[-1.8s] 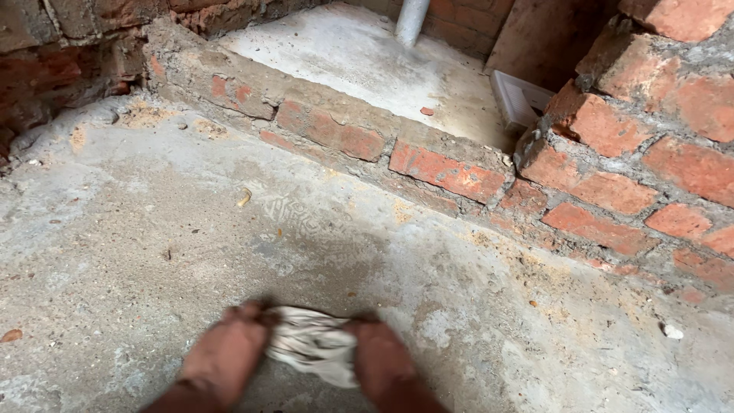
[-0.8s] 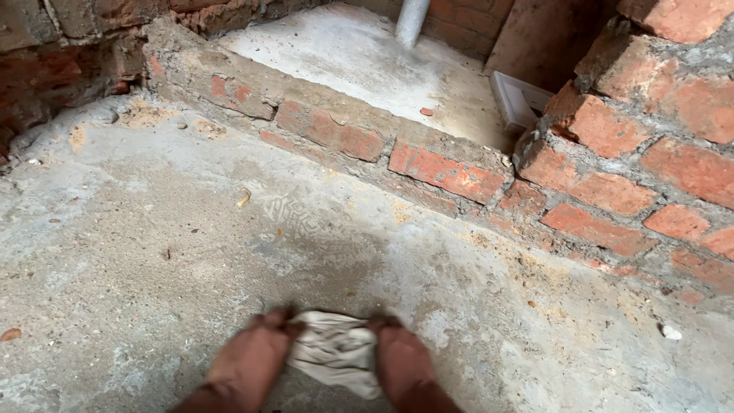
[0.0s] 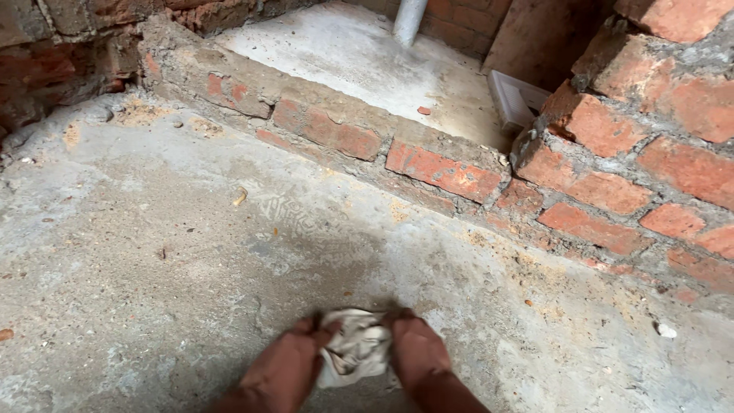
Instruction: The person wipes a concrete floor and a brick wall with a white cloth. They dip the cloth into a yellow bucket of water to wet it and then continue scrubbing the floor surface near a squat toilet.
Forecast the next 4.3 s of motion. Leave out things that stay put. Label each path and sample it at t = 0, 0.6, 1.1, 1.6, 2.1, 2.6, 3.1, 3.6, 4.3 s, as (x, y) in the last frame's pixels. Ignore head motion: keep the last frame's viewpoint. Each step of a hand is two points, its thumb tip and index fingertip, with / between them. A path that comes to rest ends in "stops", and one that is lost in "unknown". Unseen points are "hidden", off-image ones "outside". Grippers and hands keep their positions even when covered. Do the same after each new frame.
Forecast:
white cloth: (354, 345) (258, 343) (353, 346) (269, 335) (340, 344) (288, 339) (316, 344) (331, 349) (334, 329)
left hand: (305, 350)/(333, 325) (211, 323)/(222, 301) (326, 326)/(344, 317) (188, 310)/(210, 288) (299, 345)/(307, 335) (224, 337)/(244, 321) (279, 325)/(286, 315) (288, 339)/(323, 324) (294, 336)/(309, 315)
right hand: (401, 344)/(389, 321) (294, 348)/(294, 349) (404, 345)/(401, 333) (319, 352)/(312, 340) (396, 344)/(389, 327) (338, 343)/(330, 335) (365, 354)/(363, 335) (381, 349)/(388, 334) (384, 333)/(369, 322)

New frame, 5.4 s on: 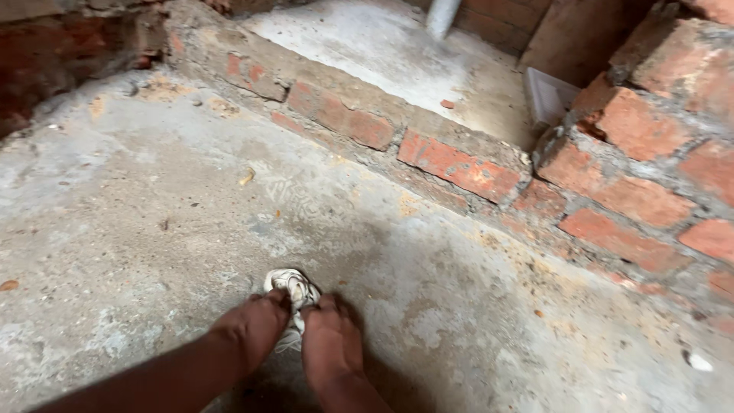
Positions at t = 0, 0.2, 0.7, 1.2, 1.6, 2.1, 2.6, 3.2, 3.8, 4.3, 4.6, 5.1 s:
white cloth: (294, 298) (303, 303) (347, 326) (212, 307) (304, 327) (261, 324) (286, 332) (248, 333) (316, 350) (231, 329) (233, 323) (317, 347)
left hand: (252, 333)/(276, 307) (273, 340)/(290, 324) (297, 332)/(315, 323) (146, 301)/(181, 292) (236, 334)/(269, 320) (183, 318)/(224, 302) (218, 330)/(244, 321) (167, 319)/(215, 299) (245, 362)/(269, 348) (155, 317)/(183, 303) (169, 320)/(192, 300) (247, 351)/(268, 338)
right hand: (310, 322)/(307, 319) (324, 326)/(317, 321) (380, 350)/(376, 320) (266, 327)/(256, 315) (349, 349)/(347, 317) (317, 343)/(309, 324) (343, 343)/(341, 326) (307, 352)/(287, 334) (376, 352)/(370, 326) (289, 365)/(275, 336) (286, 369)/(285, 343) (374, 356)/(366, 326)

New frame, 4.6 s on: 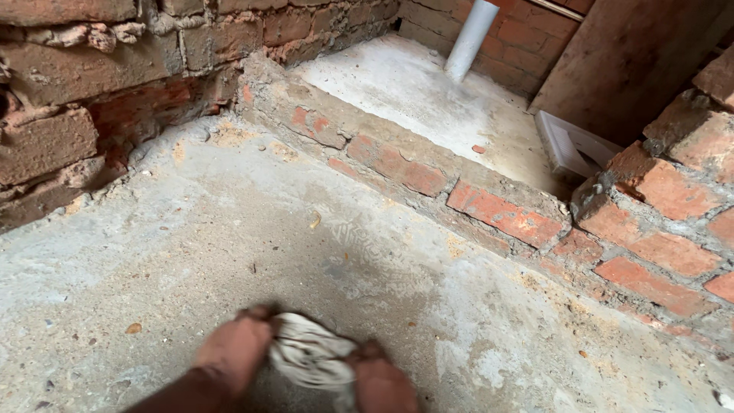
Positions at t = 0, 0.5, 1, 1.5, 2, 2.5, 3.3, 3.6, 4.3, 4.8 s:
white cloth: (311, 351) (381, 373) (298, 343) (388, 357) (291, 341) (398, 365) (336, 340) (355, 343) (295, 338) (374, 364)
left hand: (259, 349)/(274, 330) (326, 378)/(340, 365) (263, 331)/(282, 312) (360, 389)/(353, 371) (250, 329)/(267, 301) (364, 378)/(361, 362) (287, 335)/(309, 317) (306, 349)/(323, 325) (260, 314)/(256, 324) (327, 369)/(329, 336)
right hand: (360, 394)/(354, 370) (429, 381)/(419, 353) (309, 396)/(312, 367) (424, 377)/(433, 340) (336, 372)/(313, 339) (437, 379)/(431, 347) (379, 355)/(370, 333) (399, 372)/(392, 330) (332, 365)/(339, 357) (420, 384)/(414, 350)

